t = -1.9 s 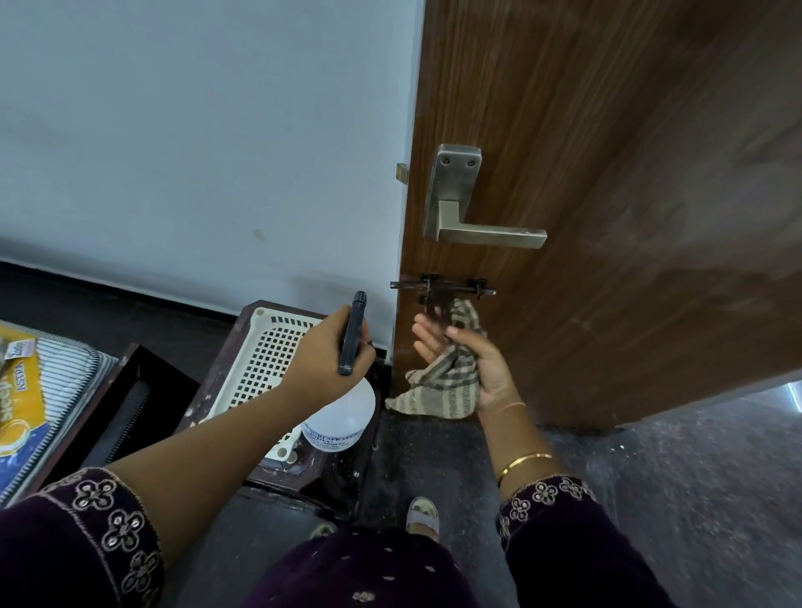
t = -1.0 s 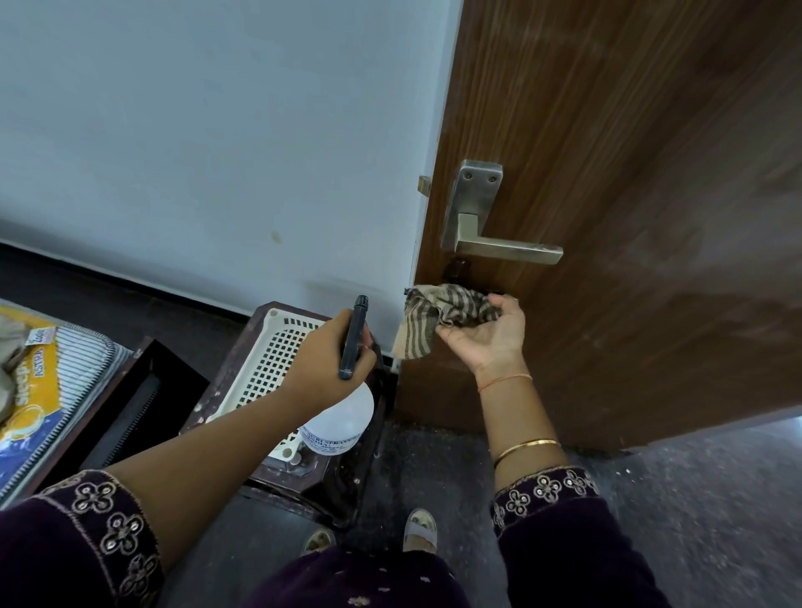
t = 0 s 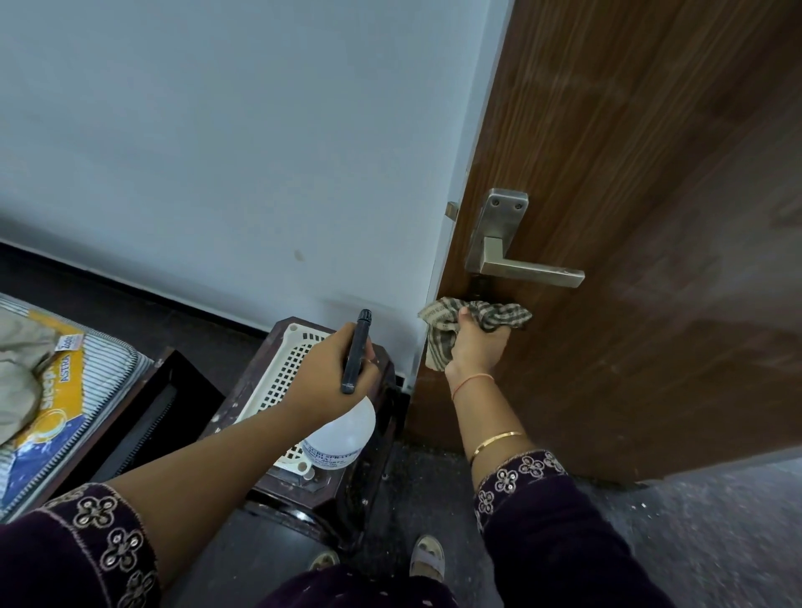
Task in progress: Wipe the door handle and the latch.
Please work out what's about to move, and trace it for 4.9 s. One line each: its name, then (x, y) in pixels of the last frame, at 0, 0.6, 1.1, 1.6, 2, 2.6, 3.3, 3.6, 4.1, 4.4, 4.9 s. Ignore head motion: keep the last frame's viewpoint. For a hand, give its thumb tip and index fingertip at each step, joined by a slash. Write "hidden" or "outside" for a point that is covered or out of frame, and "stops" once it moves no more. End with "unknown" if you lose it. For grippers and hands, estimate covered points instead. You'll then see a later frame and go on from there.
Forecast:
white spray bottle with black nozzle: (341, 421) (326, 422) (338, 425) (326, 421) (341, 414) (343, 419) (342, 408) (345, 410) (354, 413) (353, 415) (356, 397)
beige checked cloth: (461, 321) (440, 347) (427, 395) (425, 363) (435, 400) (432, 364) (425, 349) (439, 384) (440, 358) (483, 376) (508, 262)
left hand: (370, 362)/(370, 356) (350, 364)/(353, 357) (365, 366)/(366, 359) (350, 366)/(354, 358) (365, 360)/(367, 352) (366, 365)/(368, 357) (364, 355)/(366, 348) (370, 359)/(370, 352) (379, 364)/(382, 356) (382, 364)/(383, 356) (395, 343)/(398, 335)
right hand: (460, 308)/(491, 314) (444, 335)/(448, 337) (437, 364)/(434, 364) (457, 334)/(472, 340) (470, 375)/(481, 381) (449, 348)/(463, 356) (437, 330)/(460, 334) (458, 345)/(475, 350) (453, 338)/(469, 336) (524, 347)/(526, 351) (512, 232)/(533, 220)

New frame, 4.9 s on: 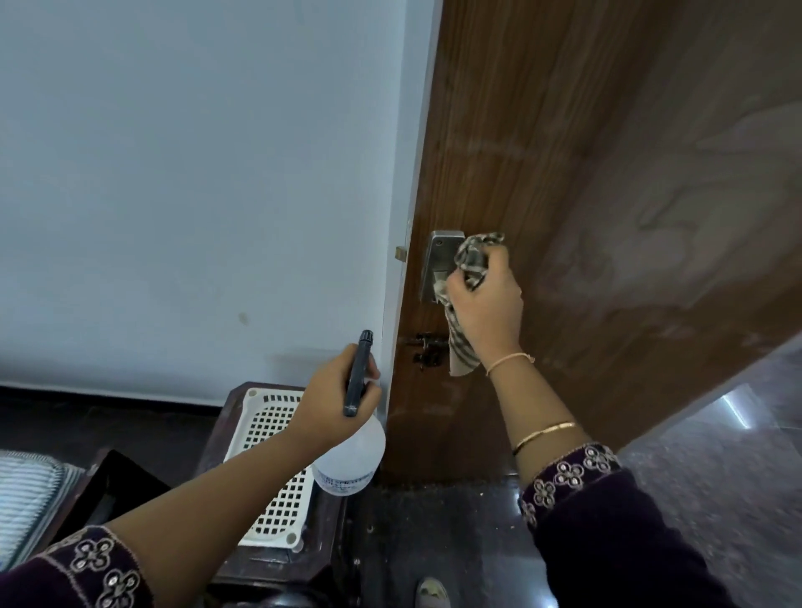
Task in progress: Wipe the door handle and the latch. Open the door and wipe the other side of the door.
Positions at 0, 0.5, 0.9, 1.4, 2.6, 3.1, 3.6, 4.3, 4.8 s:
white spray bottle with black nozzle: (351, 443) (362, 456) (367, 492) (358, 525) outside outside outside outside outside
beige checked cloth: (461, 291) (470, 360) (475, 363) (481, 367) (566, 505) outside outside outside outside
brown wooden door: (589, 219) (589, 219) (589, 219) (620, 233) (704, 300) outside outside outside outside
left hand: (376, 382)/(378, 374) (393, 394)/(396, 384) (396, 415)/(397, 403) (377, 438)/(386, 431) (491, 517)/(489, 494) outside outside outside outside
right hand: (459, 266)/(473, 253) (445, 309)/(454, 272) (450, 315)/(456, 283) (458, 312)/(458, 281) (544, 459)/(551, 437) outside outside outside outside

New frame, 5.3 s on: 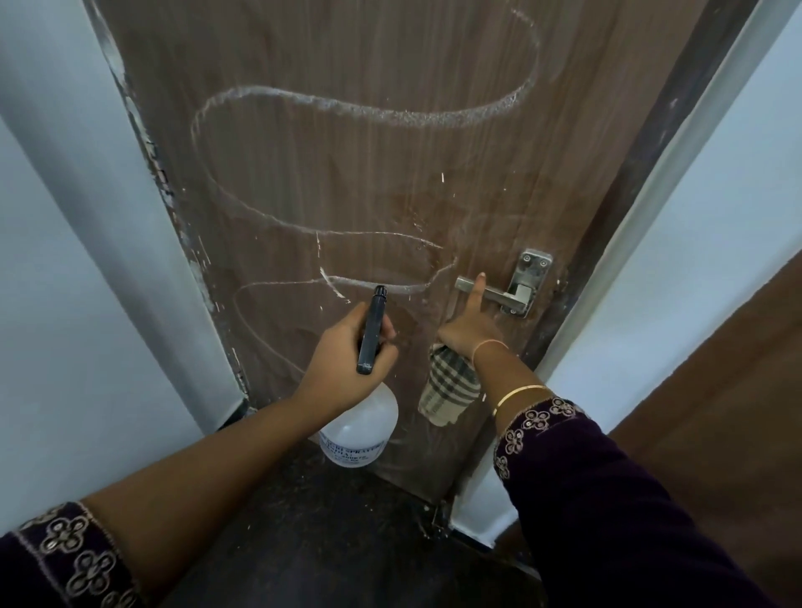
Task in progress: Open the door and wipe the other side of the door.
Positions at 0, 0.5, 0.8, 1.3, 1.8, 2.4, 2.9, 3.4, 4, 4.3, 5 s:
white spray bottle with black nozzle: (360, 414) (330, 348) (257, 211) outside outside outside outside outside outside outside outside
beige checked cloth: (451, 380) (443, 323) (375, 168) outside outside outside outside outside outside outside outside
brown wooden door: (388, 207) outside stops
left hand: (391, 344)/(391, 333) (365, 277)/(366, 265) (289, 110)/(284, 104) outside outside outside outside outside outside outside outside
right hand: (435, 332)/(488, 273) (423, 263)/(466, 235) (344, 98)/(383, 89) outside unknown

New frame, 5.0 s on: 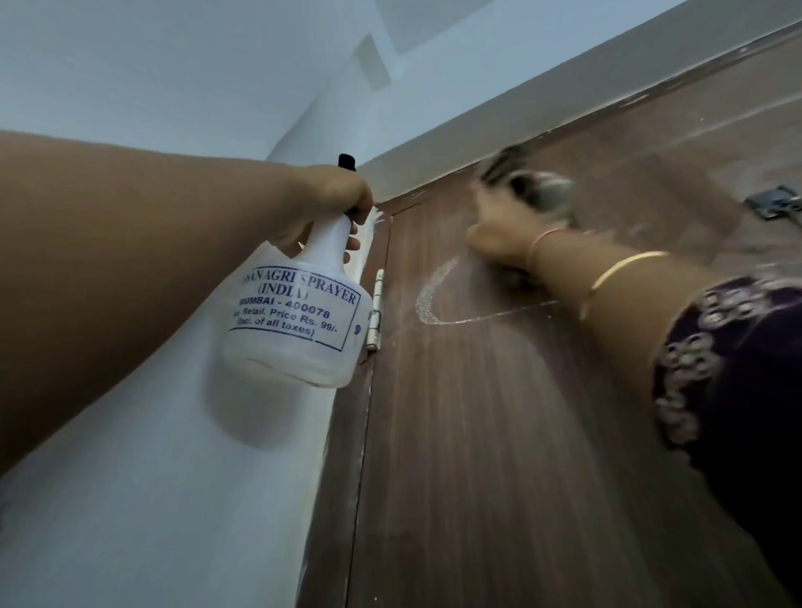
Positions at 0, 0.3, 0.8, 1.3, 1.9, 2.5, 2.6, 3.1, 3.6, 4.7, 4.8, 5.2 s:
white spray bottle with black nozzle: (305, 301) (304, 301) (298, 289) (289, 287) (287, 279) (287, 283) (286, 284) (279, 313) (262, 342) (279, 354) stops
beige checked cloth: (526, 201) (412, 244) (564, 137) (396, 216) (382, 230) (626, 121) (591, 136) (438, 237) (498, 223) (418, 319) (417, 297) (415, 303)
left hand: (359, 223)/(355, 236) (361, 228)/(356, 238) (355, 227)/(351, 232) (337, 220)/(333, 225) (332, 215)/(330, 216) (331, 220)/(325, 224) (332, 221)/(326, 224) (333, 235)/(332, 242) (362, 273)/(341, 278) (330, 274)/(326, 285) stops
right hand: (473, 233)/(476, 188) (385, 271)/(384, 246) (496, 187)/(532, 138) (365, 240)/(367, 214) (346, 265)/(359, 245) (543, 155)/(583, 134) (514, 166)/(545, 157) (419, 270)/(411, 236) (459, 239)/(453, 208) (326, 324)/(349, 338) (334, 312)/(356, 313) (341, 322)/(354, 295)

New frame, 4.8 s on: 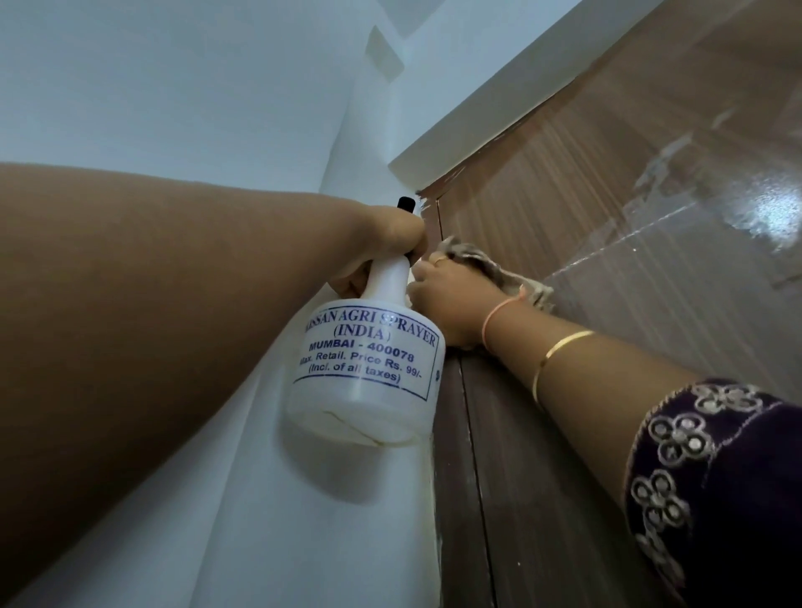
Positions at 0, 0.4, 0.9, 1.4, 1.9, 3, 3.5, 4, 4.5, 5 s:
white spray bottle with black nozzle: (370, 350) (371, 347) (374, 360) (413, 349) (500, 310) (659, 209) (667, 214) (704, 261) (682, 268) (706, 264)
beige checked cloth: (486, 273) (484, 279) (488, 271) (637, 138) (595, 205) (767, 106) (772, 62) (801, 26) outside (747, 22)
left hand: (404, 266)/(402, 276) (404, 266)/(402, 276) (413, 273)/(411, 284) (446, 231)/(448, 239) (532, 187)/(532, 196) (728, 30)/(731, 44) (684, 79)/(694, 84) (714, 129)/(728, 128) (724, 128)/(728, 146) (743, 134)/(748, 158)
right hand: (409, 304)/(428, 301) (417, 312)/(421, 284) (414, 301)/(412, 270) (563, 172)/(567, 146) (518, 256)/(496, 224) (674, 152)/(648, 125) (707, 82)/(697, 37) (720, 75)/(688, 60) outside (717, 12)/(697, 6)

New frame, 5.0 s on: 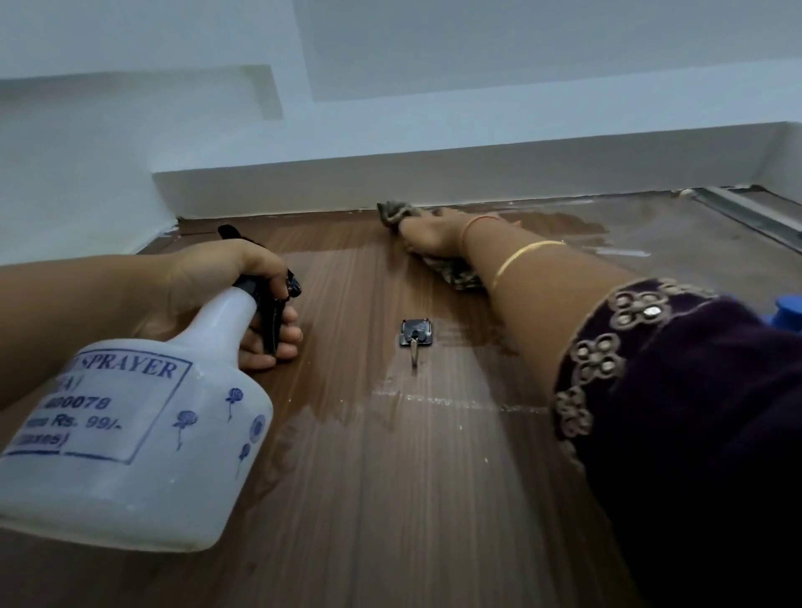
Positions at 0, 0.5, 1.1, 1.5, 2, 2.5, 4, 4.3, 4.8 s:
white spray bottle with black nozzle: (148, 420) (153, 424) (130, 435) (109, 491) (233, 500) (386, 445) (527, 326) (518, 354) (510, 345)
beige checked cloth: (432, 243) (471, 228) (511, 264) (399, 261) (543, 302) (563, 284) (690, 255) (625, 232) (698, 219)
left hand: (277, 315)/(279, 337) (289, 306)/(294, 327) (224, 304)/(219, 311) (207, 318)/(202, 329) (295, 308)/(287, 317) (442, 262)/(447, 272) (566, 210)/(573, 206) (574, 242)/(585, 243) (565, 240)/(570, 248)
right hand: (407, 222)/(417, 212) (436, 217)/(456, 215) (460, 246)/(500, 216) (353, 272)/(373, 245) (486, 277)/(513, 255) (509, 264)/(518, 245) (631, 233)/(644, 208) (577, 233)/(570, 218) (649, 208)/(666, 196)

